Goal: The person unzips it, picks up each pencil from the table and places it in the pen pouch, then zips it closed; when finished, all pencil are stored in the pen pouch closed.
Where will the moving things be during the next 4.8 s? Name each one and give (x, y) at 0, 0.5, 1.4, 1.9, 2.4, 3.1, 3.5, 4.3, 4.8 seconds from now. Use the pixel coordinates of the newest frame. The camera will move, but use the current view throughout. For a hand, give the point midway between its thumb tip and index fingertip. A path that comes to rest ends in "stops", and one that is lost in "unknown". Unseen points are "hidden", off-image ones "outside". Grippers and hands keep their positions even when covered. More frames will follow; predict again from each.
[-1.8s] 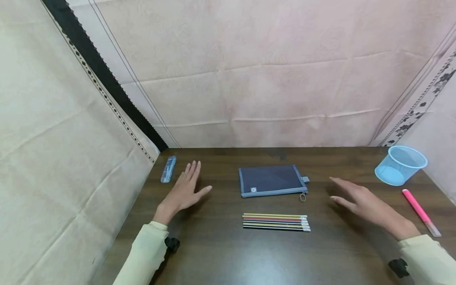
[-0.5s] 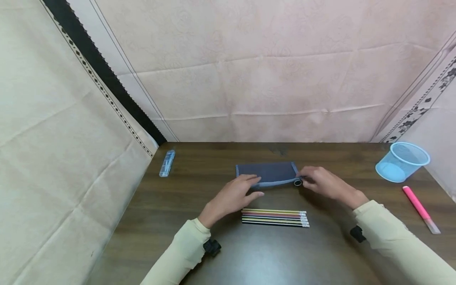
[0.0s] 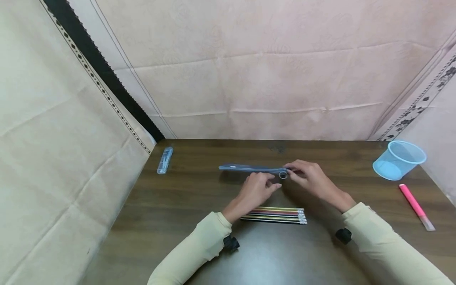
blue mesh pen pouch: (254, 169) (250, 167) (252, 172) (252, 173) (260, 174) (271, 171) (269, 175) (271, 176) (269, 180)
left hand: (278, 183) (274, 177) (272, 178) (270, 177) (259, 175) (230, 174) (226, 177) (256, 183) (253, 177)
right hand: (284, 172) (280, 176) (282, 185) (284, 185) (288, 184) (306, 181) (302, 184) (300, 186) (287, 184)

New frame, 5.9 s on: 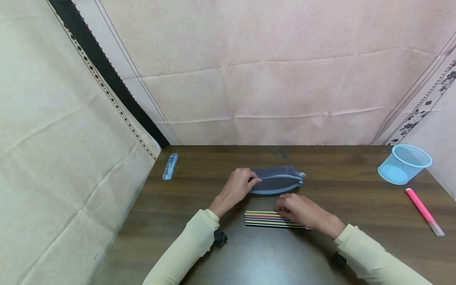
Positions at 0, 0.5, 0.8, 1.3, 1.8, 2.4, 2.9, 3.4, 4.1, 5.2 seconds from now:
yellow pencil: (275, 212) (278, 208) (280, 206) (277, 204) (279, 202) (270, 181) hidden hidden hidden hidden
yellow pencil: (276, 215) (276, 215) (276, 215) (276, 215) (276, 215) (276, 215) (276, 215) (276, 215) (272, 213) (280, 197)
right hand: (276, 214) (279, 209) (283, 206) (281, 210) (274, 199) (270, 178) (271, 175) (269, 202) (271, 215) (276, 198)

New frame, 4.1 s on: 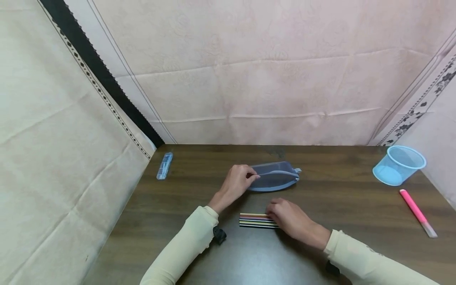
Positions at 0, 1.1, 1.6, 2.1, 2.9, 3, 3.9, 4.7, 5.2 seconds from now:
yellow pencil: (267, 215) (275, 199) (275, 204) (267, 186) hidden hidden hidden hidden hidden
right hand: (266, 216) (271, 200) (271, 198) (268, 182) (264, 174) (264, 174) (269, 220) (269, 219) (271, 215)

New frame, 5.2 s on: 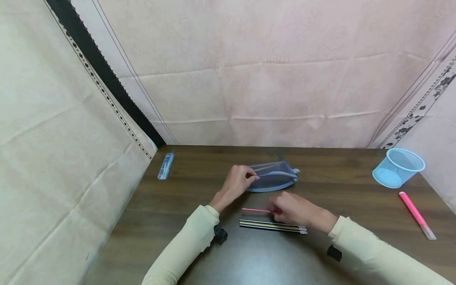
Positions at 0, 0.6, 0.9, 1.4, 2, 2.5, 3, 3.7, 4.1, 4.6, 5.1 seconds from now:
pink pencil: (273, 211) (278, 217) (270, 207) (265, 184) hidden hidden hidden hidden hidden hidden hidden
dark blue pencil: (272, 223) (272, 223) (272, 223) (272, 223) (272, 223) (272, 223) (272, 223) (268, 222) (268, 219) (274, 210) (279, 214)
right hand: (271, 216) (272, 213) (267, 203) (267, 180) (264, 176) (264, 179) (264, 216) (265, 222) (267, 221) (270, 211) (272, 209)

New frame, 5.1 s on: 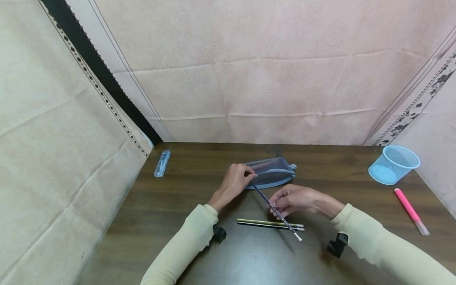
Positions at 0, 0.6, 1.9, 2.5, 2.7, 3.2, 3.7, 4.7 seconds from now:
dark blue pencil: (276, 211) (263, 186) hidden hidden hidden hidden hidden hidden
yellow pencil: (270, 222) (270, 222) (270, 222) (270, 222) (269, 222) (269, 222) (269, 218) (271, 207)
right hand: (270, 207) (266, 180) (258, 184) (265, 219) (266, 219) (266, 220) (268, 217) (266, 202)

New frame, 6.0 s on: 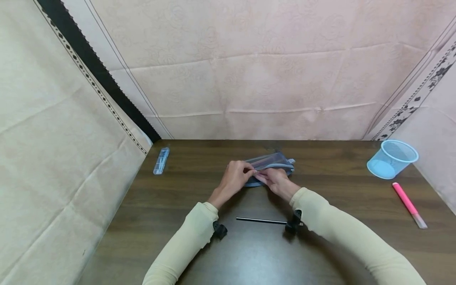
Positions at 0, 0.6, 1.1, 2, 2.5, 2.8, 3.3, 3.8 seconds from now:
black pencil: (269, 222) (269, 222) (269, 222) (268, 222) (271, 238) (270, 226) (267, 186) (261, 172)
right hand: (258, 169) (257, 184) (262, 219) (267, 223) (264, 233) (262, 221) (269, 182) (264, 169)

